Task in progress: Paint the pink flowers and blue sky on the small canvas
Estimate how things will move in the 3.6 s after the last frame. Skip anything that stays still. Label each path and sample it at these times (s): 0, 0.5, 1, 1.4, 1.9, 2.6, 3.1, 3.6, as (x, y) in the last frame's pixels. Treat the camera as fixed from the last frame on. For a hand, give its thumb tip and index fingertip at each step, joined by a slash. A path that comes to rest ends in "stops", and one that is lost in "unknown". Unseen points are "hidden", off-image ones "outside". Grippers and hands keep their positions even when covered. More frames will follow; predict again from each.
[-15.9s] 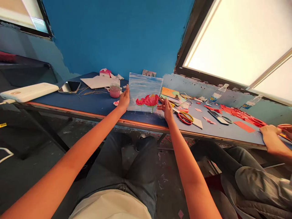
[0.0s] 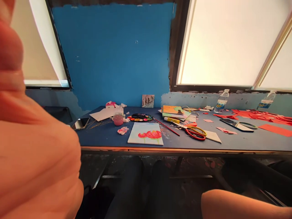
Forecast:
thin red paintbrush: hidden hidden (271, 108) (166, 128) (166, 128) (163, 132) (159, 133) (165, 127)

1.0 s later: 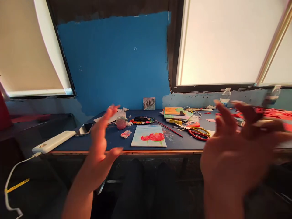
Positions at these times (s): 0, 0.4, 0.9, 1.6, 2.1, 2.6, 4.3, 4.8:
small canvas with pink flowers: (149, 135) (149, 135) (149, 135) (149, 135) (149, 135) (149, 135) (151, 115) (153, 116)
thin red paintbrush: (265, 106) (169, 129) (169, 130) (165, 133) (162, 135) (167, 129) (169, 127) (159, 133)
left hand: (121, 144)/(112, 115) (139, 150)/(134, 138) (142, 153)/(137, 141) (142, 153)/(139, 145) (142, 152)/(139, 145) (140, 140)/(132, 133) (136, 107)/(141, 108) unknown
right hand: (276, 128)/(244, 123) (165, 128)/(165, 130) (165, 128)/(163, 129) (153, 126)/(157, 137) (151, 129)/(158, 138) (162, 124)/(164, 124) (174, 110)/(168, 112) (155, 128)/(156, 133)

